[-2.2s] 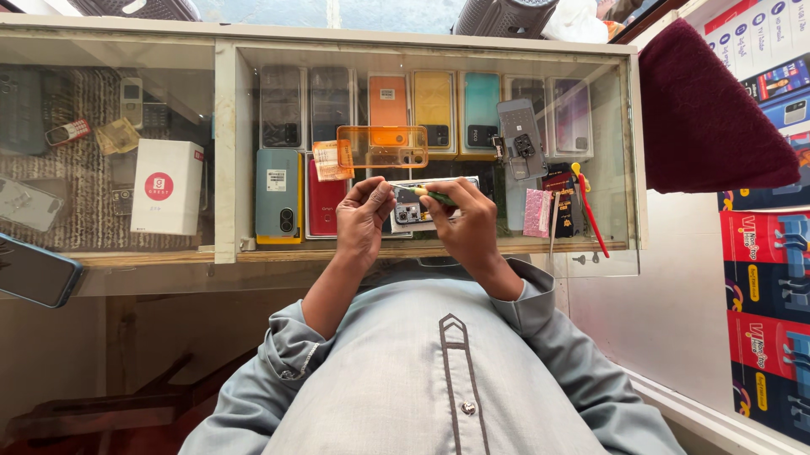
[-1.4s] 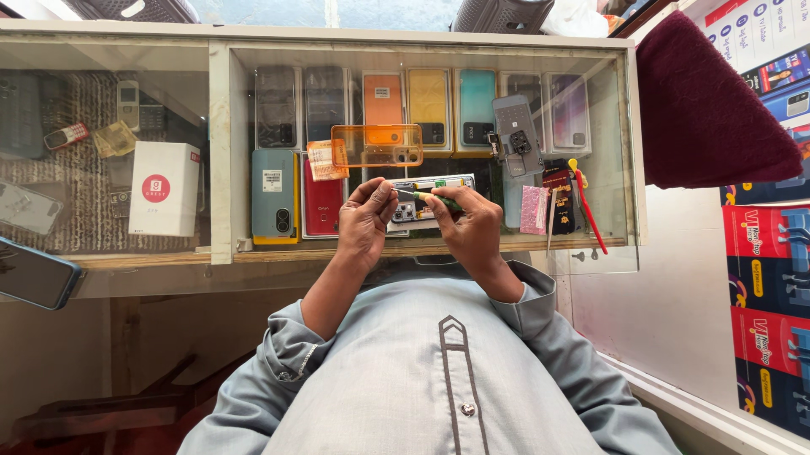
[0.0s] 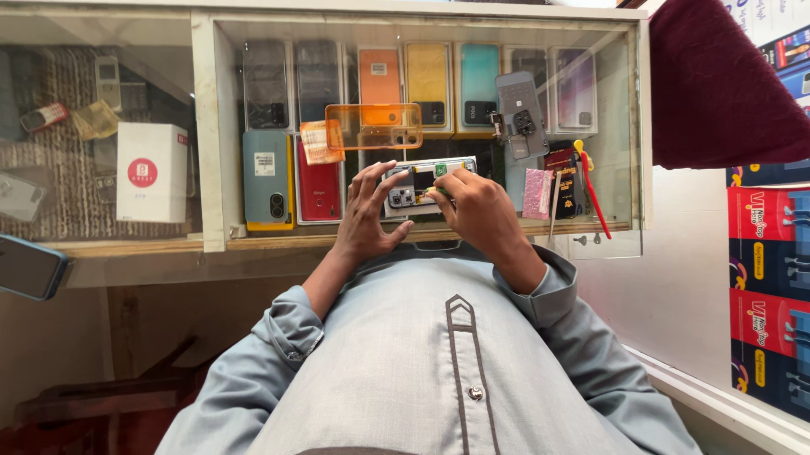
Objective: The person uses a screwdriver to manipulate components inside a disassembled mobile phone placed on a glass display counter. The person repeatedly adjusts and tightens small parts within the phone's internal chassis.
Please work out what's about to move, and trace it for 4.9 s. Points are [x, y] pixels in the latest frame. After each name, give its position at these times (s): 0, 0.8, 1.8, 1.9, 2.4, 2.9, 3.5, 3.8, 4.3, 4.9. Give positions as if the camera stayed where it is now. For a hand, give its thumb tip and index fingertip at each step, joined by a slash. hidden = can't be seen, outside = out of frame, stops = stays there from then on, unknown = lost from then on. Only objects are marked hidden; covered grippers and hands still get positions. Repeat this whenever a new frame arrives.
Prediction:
green and yellow screwdriver: [439, 193] [418, 184] hidden hidden hidden hidden hidden hidden hidden hidden
left hand: [409, 223]/[404, 173] [406, 231]/[410, 191] [402, 224]/[403, 195] [402, 218]/[402, 186] [400, 210]/[388, 162] stops
right hand: [428, 194]/[440, 191] [408, 190]/[421, 186] [397, 194]/[412, 190] [399, 196]/[416, 189] [400, 200]/[416, 193] [404, 204]/[410, 195] [399, 204]/[402, 198] [401, 200]/[407, 198] [405, 207]/[410, 206] [405, 208]/[405, 197]

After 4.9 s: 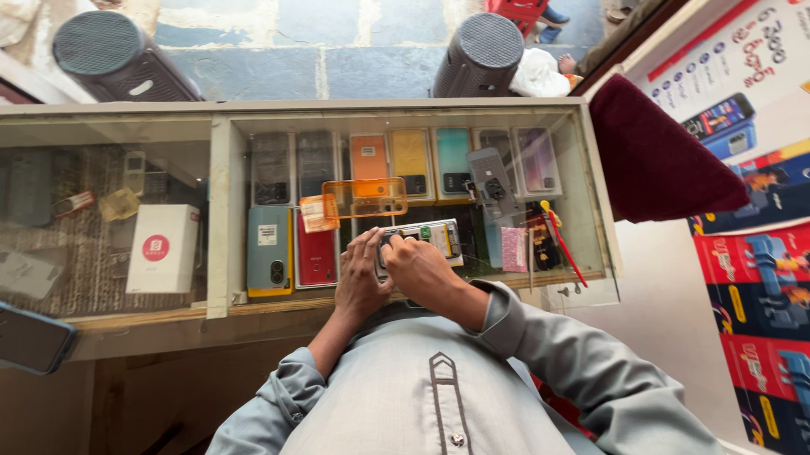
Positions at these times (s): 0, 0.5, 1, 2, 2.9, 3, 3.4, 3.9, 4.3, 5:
green and yellow screwdriver: hidden hidden [436, 253] [458, 244] [444, 236] [444, 240] [455, 243] [453, 253] [459, 255] [440, 253]
left hand: [393, 274]/[380, 229] [392, 273]/[378, 227] [366, 232]/[365, 225] [370, 190]/[369, 193] [400, 229]/[399, 223] [401, 230]/[400, 225] [405, 241]/[404, 237] [405, 251]/[403, 246] [411, 269]/[385, 243] [394, 280]/[380, 245]
right hand: [397, 266]/[396, 257] [396, 268]/[395, 262] [428, 252]/[434, 246] [456, 244]/[458, 236] [449, 238]/[453, 232] [448, 241]/[451, 237] [449, 248]/[452, 238] [450, 256]/[448, 248] [458, 260]/[461, 250] [433, 257]/[438, 247]

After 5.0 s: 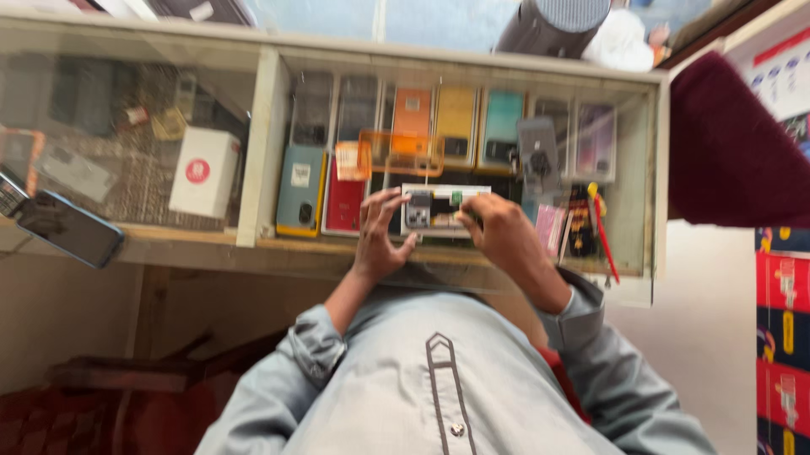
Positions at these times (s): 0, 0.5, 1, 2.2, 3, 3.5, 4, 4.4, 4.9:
green and yellow screwdriver: [466, 215] [443, 209] [437, 209] hidden hidden [428, 199] [415, 204] [421, 205] [431, 204]
left hand: [414, 234]/[406, 197] [423, 252]/[432, 211] [422, 253]/[429, 214] [387, 165]/[386, 164] [391, 157]/[386, 161] [398, 159]/[393, 154] [365, 174]/[367, 168] [378, 203]/[383, 198] [395, 220]/[392, 209]
right hand: [457, 217]/[465, 208] [435, 211]/[445, 208] [431, 214]/[439, 208] [425, 222]/[446, 220] [430, 231]/[431, 228] [428, 231]/[428, 224] [424, 237]/[419, 228] [419, 231]/[430, 230] [434, 233]/[437, 234]

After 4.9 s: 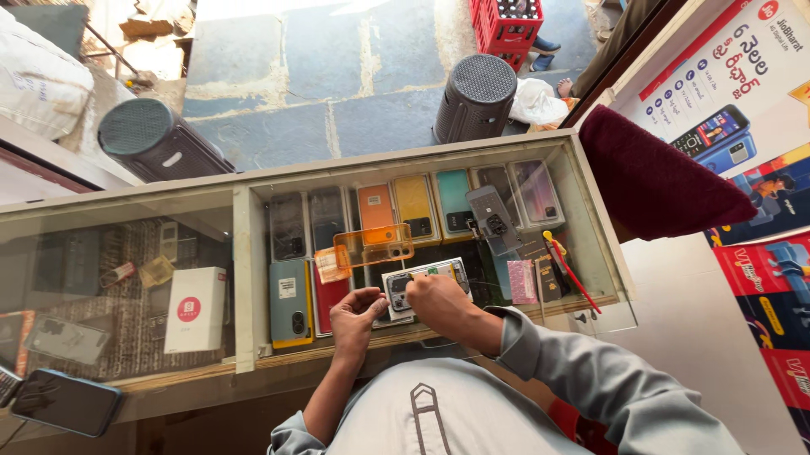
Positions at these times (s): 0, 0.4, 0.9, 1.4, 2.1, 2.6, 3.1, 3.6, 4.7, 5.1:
green and yellow screwdriver: [413, 277] [420, 296] [422, 304] [428, 306] [431, 306] [433, 296] [421, 277] [398, 284] [392, 287] hidden
left hand: [385, 300]/[380, 290] [378, 305]/[377, 299] [382, 308]/[381, 301] [387, 308]/[387, 302] [394, 316]/[392, 310] [397, 317]/[398, 310] [385, 312]/[371, 279] [397, 327]/[393, 288] [400, 319]/[383, 278] [401, 317]/[376, 274]
right hand: [422, 301]/[425, 302] [414, 297]/[423, 291] [417, 305]/[420, 297] [428, 307]/[430, 300] [433, 310]/[438, 297] [431, 299]/[437, 269] [414, 281]/[416, 255] [392, 291]/[388, 266] [391, 293]/[382, 277] [388, 307]/[401, 294]

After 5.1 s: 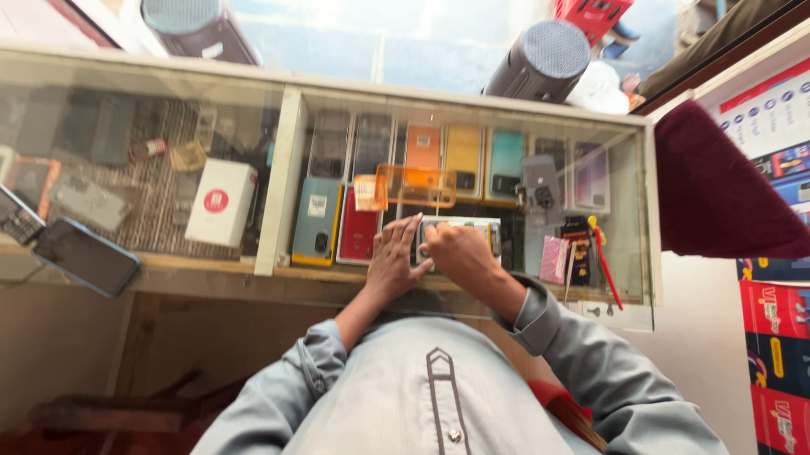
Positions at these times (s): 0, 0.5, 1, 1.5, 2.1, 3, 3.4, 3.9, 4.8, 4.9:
left hand: [430, 265]/[418, 215] [430, 265]/[424, 222] stops
right hand: [423, 251]/[440, 242] [424, 251]/[439, 242] [435, 258]/[434, 236] [437, 268]/[441, 255] [433, 259]/[430, 239] [436, 262]/[436, 248] [439, 261]/[438, 247] [432, 258]/[432, 240] [439, 265]/[442, 253] [436, 265]/[445, 257]

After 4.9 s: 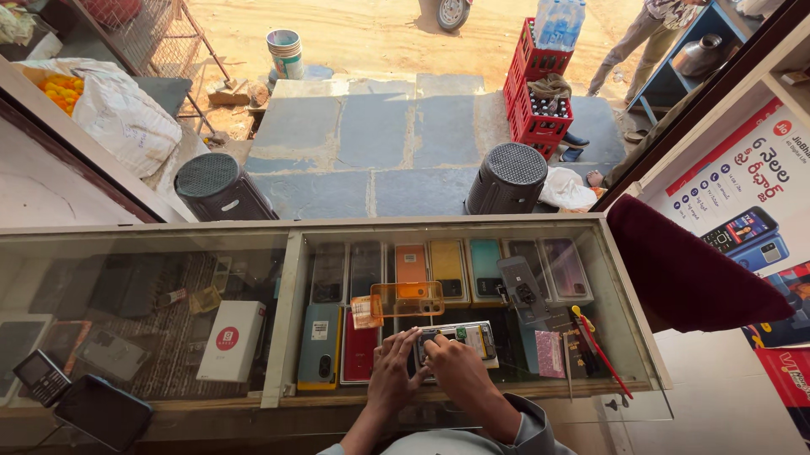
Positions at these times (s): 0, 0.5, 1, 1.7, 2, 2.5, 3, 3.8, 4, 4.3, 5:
green and yellow screwdriver: hidden [472, 339] [480, 347] [490, 346] [490, 344] [472, 351] [479, 352] [495, 346] [501, 341] [526, 316] [510, 299]
left hand: [432, 370]/[417, 329] [422, 350]/[410, 325] [403, 292]/[401, 292] [408, 283]/[405, 285] [421, 325]/[417, 317] [431, 343]/[429, 337] [439, 348]/[438, 344] [458, 357]/[457, 351] [458, 357]/[457, 341] [432, 353]/[412, 311] [437, 359]/[415, 311]
right hand: [428, 366]/[435, 356] [466, 341]/[471, 334] [476, 347]/[481, 340] [488, 346]/[493, 338] [487, 343]/[492, 336] [468, 351]/[473, 346] [483, 351]/[484, 346] [493, 350]/[510, 325] [498, 342]/[516, 320] [522, 314]/[538, 296] [505, 301]/[515, 279]

